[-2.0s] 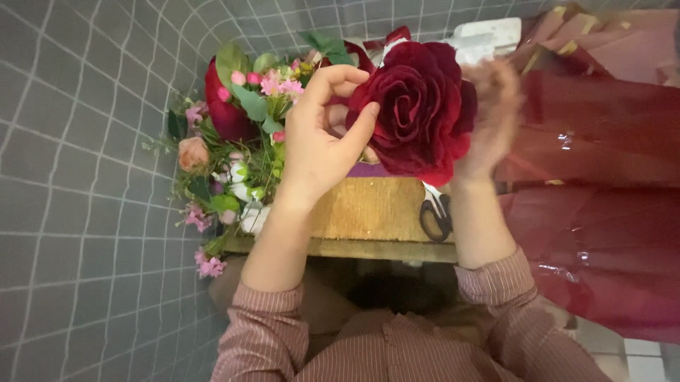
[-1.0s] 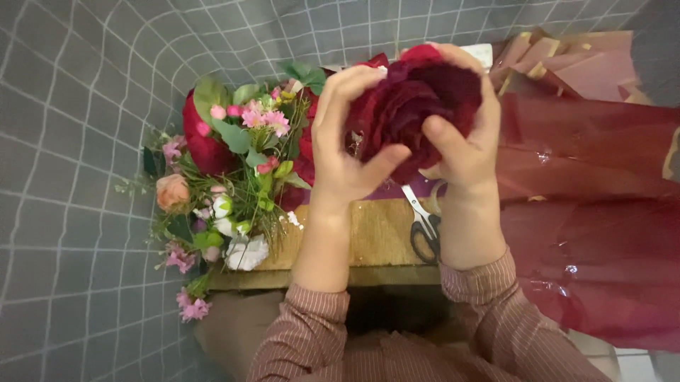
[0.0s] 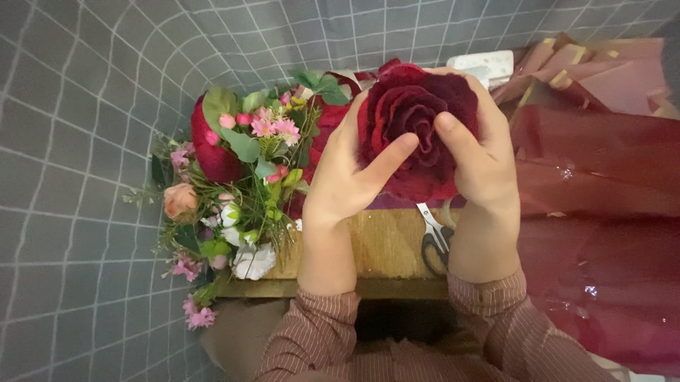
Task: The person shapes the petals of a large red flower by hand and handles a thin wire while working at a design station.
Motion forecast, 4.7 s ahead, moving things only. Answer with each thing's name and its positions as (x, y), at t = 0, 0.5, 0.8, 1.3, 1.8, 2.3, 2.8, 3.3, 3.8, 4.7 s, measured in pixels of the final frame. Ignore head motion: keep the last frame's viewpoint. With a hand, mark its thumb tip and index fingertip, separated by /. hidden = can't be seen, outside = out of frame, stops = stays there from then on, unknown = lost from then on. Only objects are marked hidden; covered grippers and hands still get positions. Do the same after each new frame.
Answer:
large dark red rose: (416, 129) (423, 141) (403, 140) (406, 149) (406, 144) (408, 147) (396, 146) (397, 147) (394, 150) (400, 152)
left hand: (413, 134)/(402, 89) (378, 140)/(386, 102) (402, 149)/(377, 90) (375, 155)/(374, 102) (413, 146)/(388, 92) (415, 168)/(385, 100) (398, 151)/(371, 97) (397, 150)/(376, 97) (395, 155)/(376, 102) (402, 159)/(384, 111)
right hand: (439, 115)/(431, 75) (470, 109)/(446, 81) (423, 139)/(418, 93) (445, 137)/(424, 102) (423, 144)/(417, 102) (437, 122)/(427, 98) (427, 135)/(430, 100) (410, 170)/(419, 103) (414, 161)/(417, 116) (419, 150)/(427, 114)

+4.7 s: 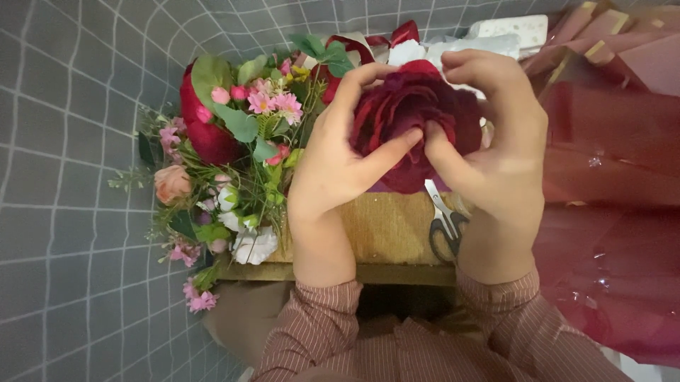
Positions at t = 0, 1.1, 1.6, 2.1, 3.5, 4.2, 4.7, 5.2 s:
large dark red rose: (414, 123) (422, 127) (409, 125) (406, 130) (401, 175) (398, 166) (401, 170) (407, 170)
left hand: (418, 132)/(398, 73) (402, 142)/(402, 77) (391, 136)/(389, 74) (415, 165)/(398, 80) (378, 217)/(404, 136) (393, 204)/(409, 118) (392, 208)/(410, 118) (382, 224)/(401, 119)
right hand: (437, 121)/(450, 78) (461, 101)/(468, 70) (433, 117)/(441, 74) (413, 140)/(429, 86) (444, 108)/(448, 127) (428, 147)/(433, 120) (444, 132)/(443, 141) (455, 106)/(454, 116)

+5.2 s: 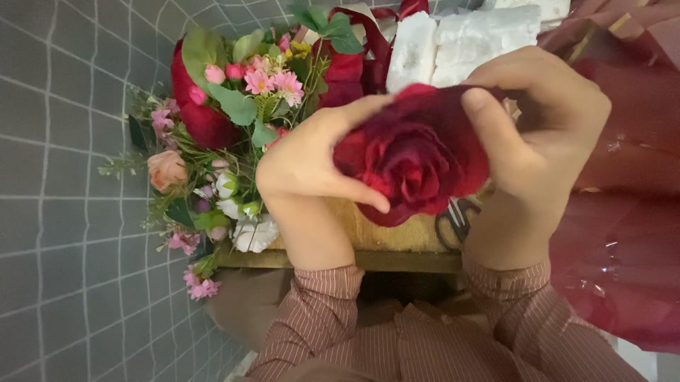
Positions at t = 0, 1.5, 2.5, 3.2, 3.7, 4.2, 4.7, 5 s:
large dark red rose: (412, 155) (422, 71) (435, 104) (402, 99) (408, 111) (418, 104) (421, 102) (394, 70)
left hand: (385, 212)/(407, 98) (411, 132)/(403, 52) (421, 209)/(433, 85) (404, 156)/(386, 41) (434, 192)/(388, 22) (450, 162)/(414, 36) (413, 119)/(405, 105) (380, 88)/(360, 93)
right hand: (468, 83)/(466, 95) (412, 144)/(439, 4) (406, 142)/(464, 43) (406, 150)/outside (392, 173)/(437, 42) (388, 133)/(456, 2) (378, 136)/(429, 32) (375, 133)/(403, 29)

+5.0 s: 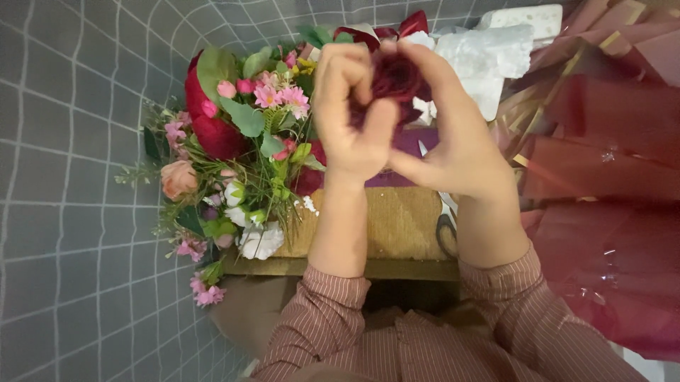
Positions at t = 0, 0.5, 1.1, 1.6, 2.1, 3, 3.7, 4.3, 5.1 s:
large dark red rose: (393, 85) (444, 121) (447, 128) (429, 134) (424, 144) (418, 148) (403, 125) (410, 123) (406, 129)
left hand: (380, 101)/(361, 105) (472, 165)/(461, 57) (437, 178)/(419, 67) (439, 171)/(431, 53) (440, 153)/(417, 49) (437, 155)/(414, 50) (422, 156)/(400, 50) (432, 157)/(411, 49) (430, 159)/(411, 52)
right hand: (375, 143)/(401, 47) (434, 182)/(457, 22) (446, 131)/(450, 124) (426, 144)/(425, 124) (393, 173)/(424, 83) (389, 228)/(423, 94) (385, 209)/(419, 76) (387, 206)/(422, 71) (383, 210)/(413, 77)

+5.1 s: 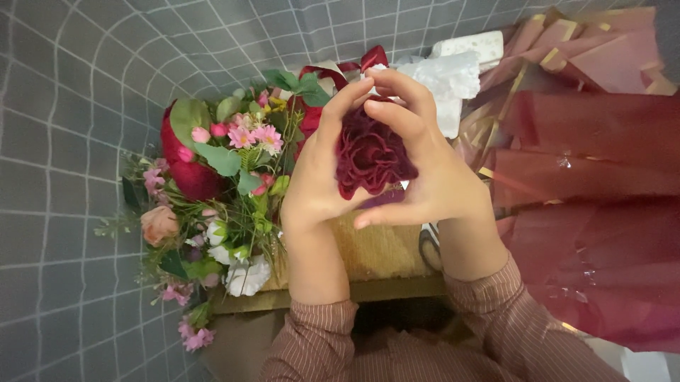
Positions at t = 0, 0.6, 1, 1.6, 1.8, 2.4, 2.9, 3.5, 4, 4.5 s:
left hand: (398, 177)/(367, 84) (396, 188)/(367, 94) (387, 181)/(350, 97) (385, 179)/(335, 89) (385, 184)/(334, 92) (386, 236)/(358, 95) (375, 167)/(339, 94) (372, 165)/(336, 97) (373, 172)/(339, 106) (382, 175)/(347, 110)
right hand: (360, 229)/(368, 108) (360, 233)/(365, 116) (429, 201)/(405, 99) (408, 152)/(394, 145) (417, 132)/(412, 124) (394, 144)/(389, 131) (386, 159)/(391, 144) (377, 162)/(384, 152) (404, 135)/(405, 140) (414, 139)/(416, 142)

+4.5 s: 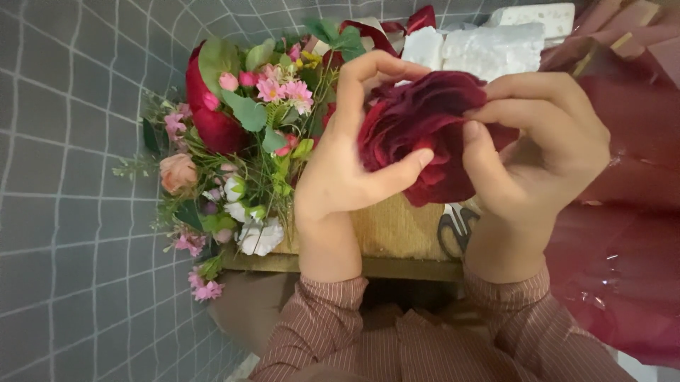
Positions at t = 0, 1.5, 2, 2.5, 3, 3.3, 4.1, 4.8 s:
large dark red rose: (427, 134) (402, 110) (377, 126) (385, 141) (404, 153) (399, 147) (422, 148) (431, 169)
left hand: (429, 150)/(403, 68) (405, 112)/(367, 48) (366, 126)/(343, 62) (375, 141)/(362, 74) (383, 177)/(383, 107) (386, 157)/(377, 90) (398, 196)/(398, 90) (439, 171)/(440, 91)
right hand: (472, 113)/(474, 116) (463, 136)/(467, 119) (461, 121)/(478, 104) (475, 95)/(476, 107) (470, 98)/(469, 111) (450, 112)/(466, 97) (467, 89)/(475, 101) (433, 106)/(441, 112)

